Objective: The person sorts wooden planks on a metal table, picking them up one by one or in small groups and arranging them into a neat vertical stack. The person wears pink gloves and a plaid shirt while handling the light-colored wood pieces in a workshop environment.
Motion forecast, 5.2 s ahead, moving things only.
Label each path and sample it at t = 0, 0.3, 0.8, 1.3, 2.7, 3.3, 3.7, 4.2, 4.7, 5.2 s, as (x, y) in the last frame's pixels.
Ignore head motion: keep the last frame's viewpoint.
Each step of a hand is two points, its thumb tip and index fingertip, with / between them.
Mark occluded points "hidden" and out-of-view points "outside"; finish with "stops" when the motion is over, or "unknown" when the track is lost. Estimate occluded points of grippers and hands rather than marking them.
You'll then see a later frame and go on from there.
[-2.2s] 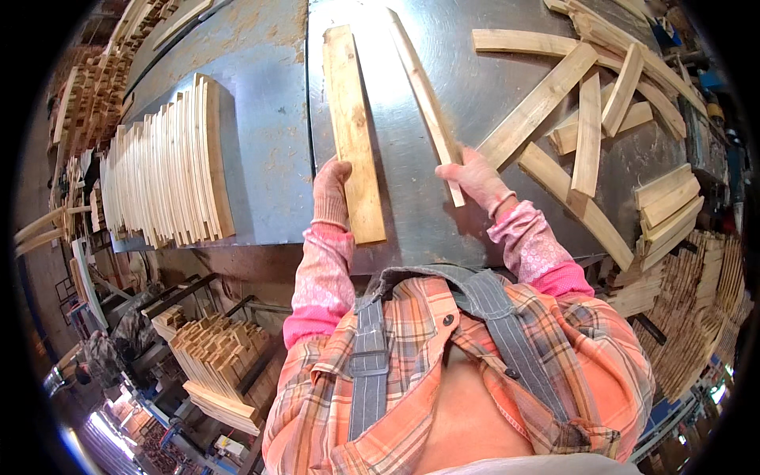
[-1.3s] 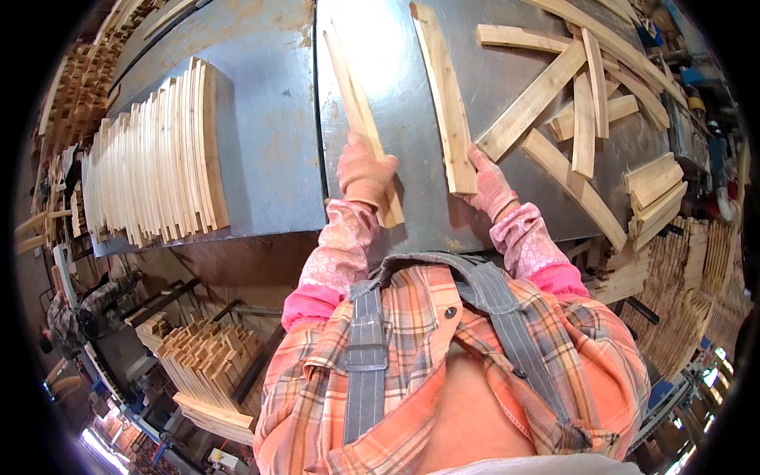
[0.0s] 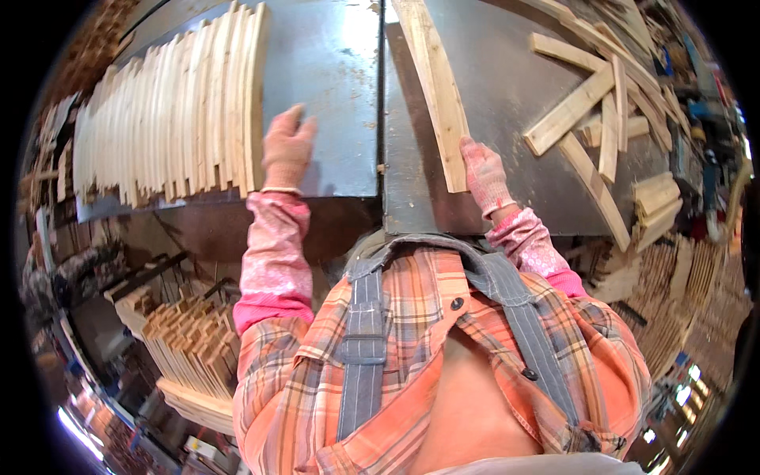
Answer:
light wooden plank: (435, 89) (354, 106) (183, 333) (192, 389) hidden hidden hidden hidden hidden hidden
light wooden plank: hidden hidden hidden hidden outside (426, 6) outside (428, 7) (463, 18) (387, 22)
light wooden plank: hidden hidden hidden hidden (503, 1) outside outside (572, 64) (494, 33) (397, 17)
light wooden plank: (570, 109) (570, 109) (570, 109) (570, 109) (570, 109) (570, 109) (570, 109) (570, 109) (570, 109) (427, 2)
light wooden plank: hidden outside outside outside outside outside outside outside (546, 9) outside
left hand: (308, 120)/(296, 105) (367, 122)/(366, 109) (192, 337)/(185, 341) (189, 359)/(181, 360) (450, 25)/(415, 20) (422, 52)/(419, 45) (369, 33)/(348, 16) (420, 33)/(405, 20) (462, 92)/(431, 54) (431, 104)/(392, 73)
right hand: (464, 140)/(461, 154) (425, 164)/(427, 167) (406, 190)/(402, 186) (336, 251)/(345, 233) (509, 18)/(531, 13) outside outside (609, 102)/(598, 90) (501, 78)/(504, 79) (429, 69)/(434, 71)

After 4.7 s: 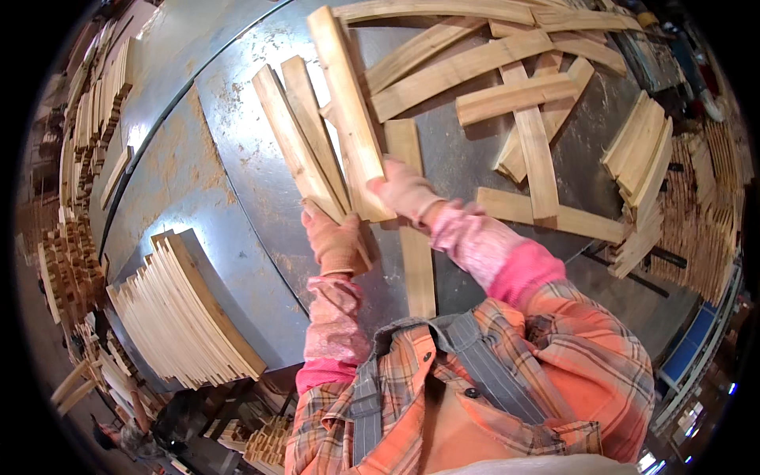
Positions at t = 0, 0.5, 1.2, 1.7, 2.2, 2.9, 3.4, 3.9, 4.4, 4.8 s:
light wooden plank: (297, 148) (243, 218) (247, 299) (220, 308) (206, 301) (197, 294) hidden hidden hidden hidden
light wooden plank: (348, 113) (257, 176) (246, 247) (239, 263) (224, 266) (210, 265) (210, 265) (210, 265) hidden hidden
light wooden plank: (342, 142) (245, 194) (221, 288) (222, 295) (210, 295) (201, 288) hidden hidden hidden hidden
light wooden plank: (414, 232) (414, 232) (414, 232) (414, 232) (414, 232) (364, 221) (324, 179) (272, 264) (233, 280) (234, 282)
light wooden plank: (313, 131) (247, 210) (246, 292) (222, 307) hidden hidden hidden hidden hidden hidden
light wooden plank: (463, 71) (463, 71) (463, 71) (463, 71) (463, 71) (243, 197) (207, 133) (240, 260) (205, 298) hidden
light wooden plank: (422, 50) (422, 50) (422, 50) (422, 50) (422, 50) (422, 50) (241, 125) (258, 251) (219, 286) hidden
light wooden plank: (433, 9) (433, 9) (433, 9) (433, 9) (433, 9) (433, 9) (433, 9) (433, 9) (433, 9) (216, 166)
left hand: (352, 216)/(302, 201) (333, 246)/(285, 242) (310, 299)/(280, 292) (270, 328)/(257, 318) (250, 308)/(223, 296) (258, 250)/(246, 237) (233, 190)/(205, 167) (280, 314)/(276, 288) (264, 308)/(233, 298) (255, 309)/(227, 304)
right hand: (372, 183)/(383, 168) (304, 228)/(316, 213) (283, 279)/(284, 278) (293, 347)/(296, 319) (301, 277)/(303, 238) (364, 242)/(353, 226) (308, 154)/(303, 165) (264, 261)/(267, 251) (225, 248)/(236, 221) (256, 239)/(263, 205)

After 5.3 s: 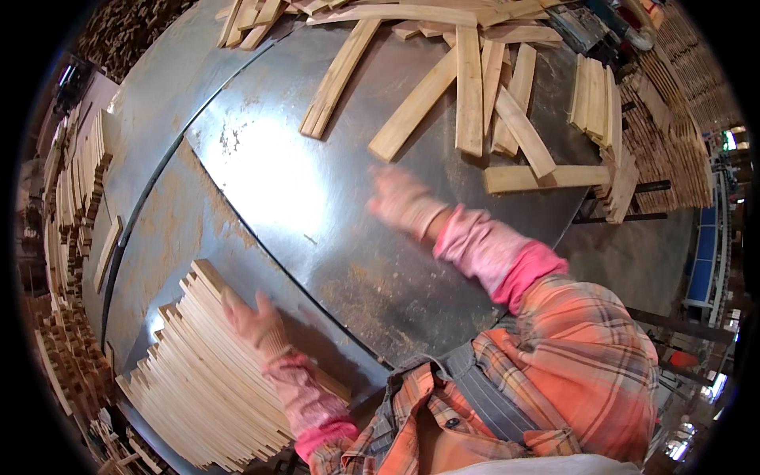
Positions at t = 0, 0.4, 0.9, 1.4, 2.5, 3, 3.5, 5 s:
light wooden plank: (264, 327) (239, 306) (239, 306) hidden hidden hidden hidden hidden
light wooden plank: (340, 77) (333, 71) (369, 186) (286, 315) (272, 343) stops
light wooden plank: (416, 104) (406, 113) (422, 150) (396, 280) (426, 217) (380, 249) (372, 225) (365, 218)
light wooden plank: (469, 89) (469, 89) (469, 89) hidden (464, 107) (451, 207) (413, 225) (413, 221)
light wooden plank: hidden hidden hidden hidden (357, 42) (357, 42) (357, 42) (334, 137)
left hand: (258, 293)/(226, 288) (316, 127)/(283, 115) (346, 262)/(377, 249) (358, 370)/(353, 325) (438, 254)/(436, 249) (399, 272)/(387, 265) (431, 255)/(370, 262) (438, 254)/(384, 261)
right hand: (375, 202)/(373, 170) (417, 105)/(407, 92) (433, 139)/(414, 121) (460, 188)/(449, 172) (467, 164)/(474, 158) (468, 287)/(464, 274) (458, 143)/(454, 140) (358, 140)/(359, 117)

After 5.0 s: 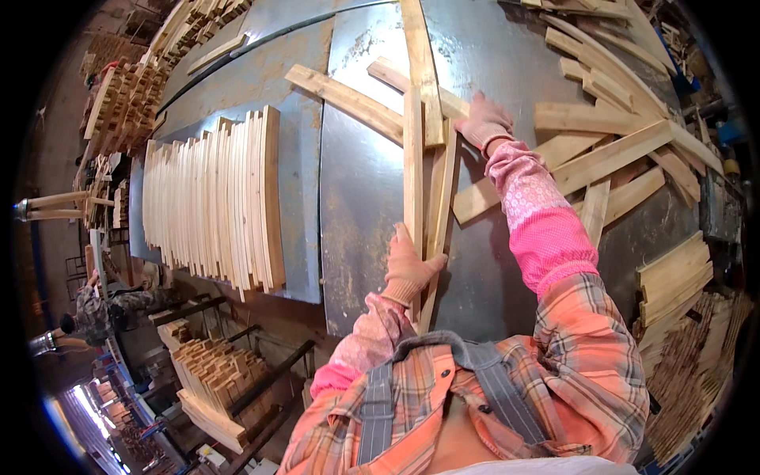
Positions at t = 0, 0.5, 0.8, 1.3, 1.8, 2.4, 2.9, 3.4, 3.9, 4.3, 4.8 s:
light wooden plank: (413, 178) (342, 194) (337, 178) (400, 216) (387, 203) (348, 209) (332, 203) (288, 230) (279, 201) hidden hidden
light wooden plank: (442, 214) (418, 228) (418, 228) (429, 225) (422, 219) (355, 210) (342, 209) (305, 231) (292, 202) hidden hidden
light wooden plank: (350, 103) (350, 103) (350, 103) (350, 103) (350, 103) (347, 105) (471, 125) (459, 147) (505, 76) (505, 76) (522, 78)
light wooden plank: (439, 100) (483, 164) (469, 170) (442, 222) (437, 204) (357, 211) (349, 206) (316, 233) (305, 206) (297, 204) hidden
yellowish wooden plank: (420, 65) (465, 93) (519, 124) stops
light wooden plank: (612, 157) (612, 157) (612, 157) (612, 157) (612, 157) (612, 157) (612, 157) (612, 157) (612, 157) (612, 157) (579, 168)
left hand: (440, 256)/(399, 222) (364, 230)/(360, 214) (354, 208)/(352, 193) (398, 264)/(405, 249) (393, 269)/(388, 242) (375, 238)/(339, 208) (367, 225)/(315, 199) (277, 225)/(307, 204) (294, 218)/(274, 203) (297, 210)/(277, 189) (432, 85)/(429, 47)
right hand: (462, 119)/(481, 105) (494, 188)/(494, 184) (499, 232)/(504, 216) (434, 283)/(457, 263) (430, 282)/(443, 261) (414, 150)/(427, 123) (400, 214)/(414, 208) (441, 162)/(449, 168) (312, 260)/(322, 248) (460, 138)/(476, 125) (566, 172)/(595, 165)

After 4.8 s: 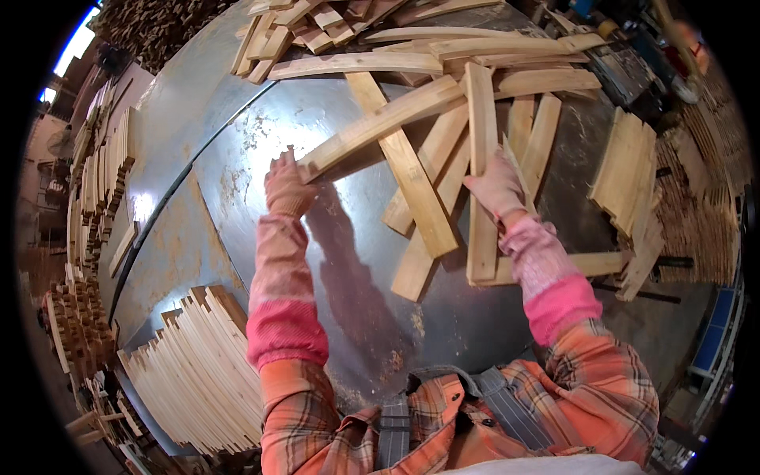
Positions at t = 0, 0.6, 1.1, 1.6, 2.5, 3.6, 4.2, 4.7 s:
light wooden plank: (380, 125) (297, 270) (296, 323) (291, 350) (262, 349) hidden hidden hidden
yellowish wooden plank: (401, 166) (401, 166) (401, 166) (401, 166) (345, 222) (292, 360) hidden hidden
light wooden plank: (481, 166) (414, 170) (366, 285) (293, 339) (270, 339) hidden hidden hidden
light wooden plank: (528, 208) (528, 208) (528, 208) (528, 208) hidden (517, 190) (544, 200) (460, 204)
light wooden plank: hidden hidden (348, 153) (348, 153) (358, 114) (371, 180) (389, 184) (429, 261)
left hand: (310, 186)/(286, 151) (316, 310)/(325, 303) (328, 358)/(325, 344) (325, 363)/(303, 357) (376, 304)/(341, 286) (301, 354)/(272, 343) (347, 258)/(325, 242) (428, 321)/(431, 304)
right hand: (472, 180)/(493, 151) (388, 165)/(411, 123) (365, 289)/(370, 235) (305, 341)/(311, 334) (393, 145)/(412, 136) (518, 259)/(525, 236) (554, 260)/(551, 237) (470, 261)/(501, 232)

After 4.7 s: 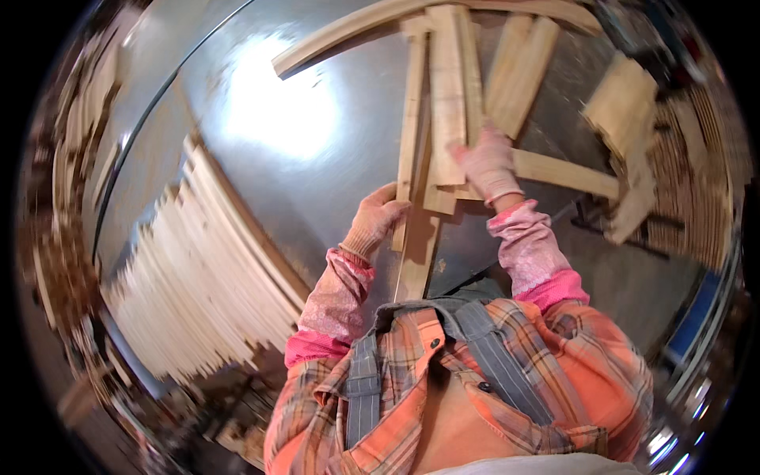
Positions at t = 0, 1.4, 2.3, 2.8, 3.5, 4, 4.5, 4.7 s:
light wooden plank: (448, 95) (271, 227) hidden hidden hidden hidden hidden hidden
light wooden plank: (546, 170) (534, 161) (488, 166) (458, 179) (300, 215) (295, 218) (251, 213) (235, 212)
light wooden plank: (411, 125) (249, 253) hidden hidden hidden hidden hidden hidden
light wooden plank with a dark knot: (437, 103) (437, 103) (465, 134) (432, 153) (291, 208) (286, 220) hidden hidden
light wooden plank: (418, 243) (418, 243) (421, 189) (387, 198) (275, 218) (276, 225) hidden hidden
row of wooden planks on edge: (196, 279) (196, 279) (196, 279) (196, 279) (196, 279) (210, 273) (223, 264) (171, 291)
left hand: (407, 201)/(411, 186) (310, 263)/(283, 246) (464, 230)/(441, 198) (398, 248)/(368, 220) (316, 221)/(293, 214) (336, 256)/(290, 247) (334, 238)/(296, 222) (281, 252)/(247, 241)
right hand: (455, 146)/(489, 123) (486, 173)/(497, 147) (494, 124)/(491, 133) (454, 191)/(457, 174) (304, 211)/(313, 199) (294, 230)/(311, 210) (302, 217)/(315, 209) (250, 227)/(267, 213)

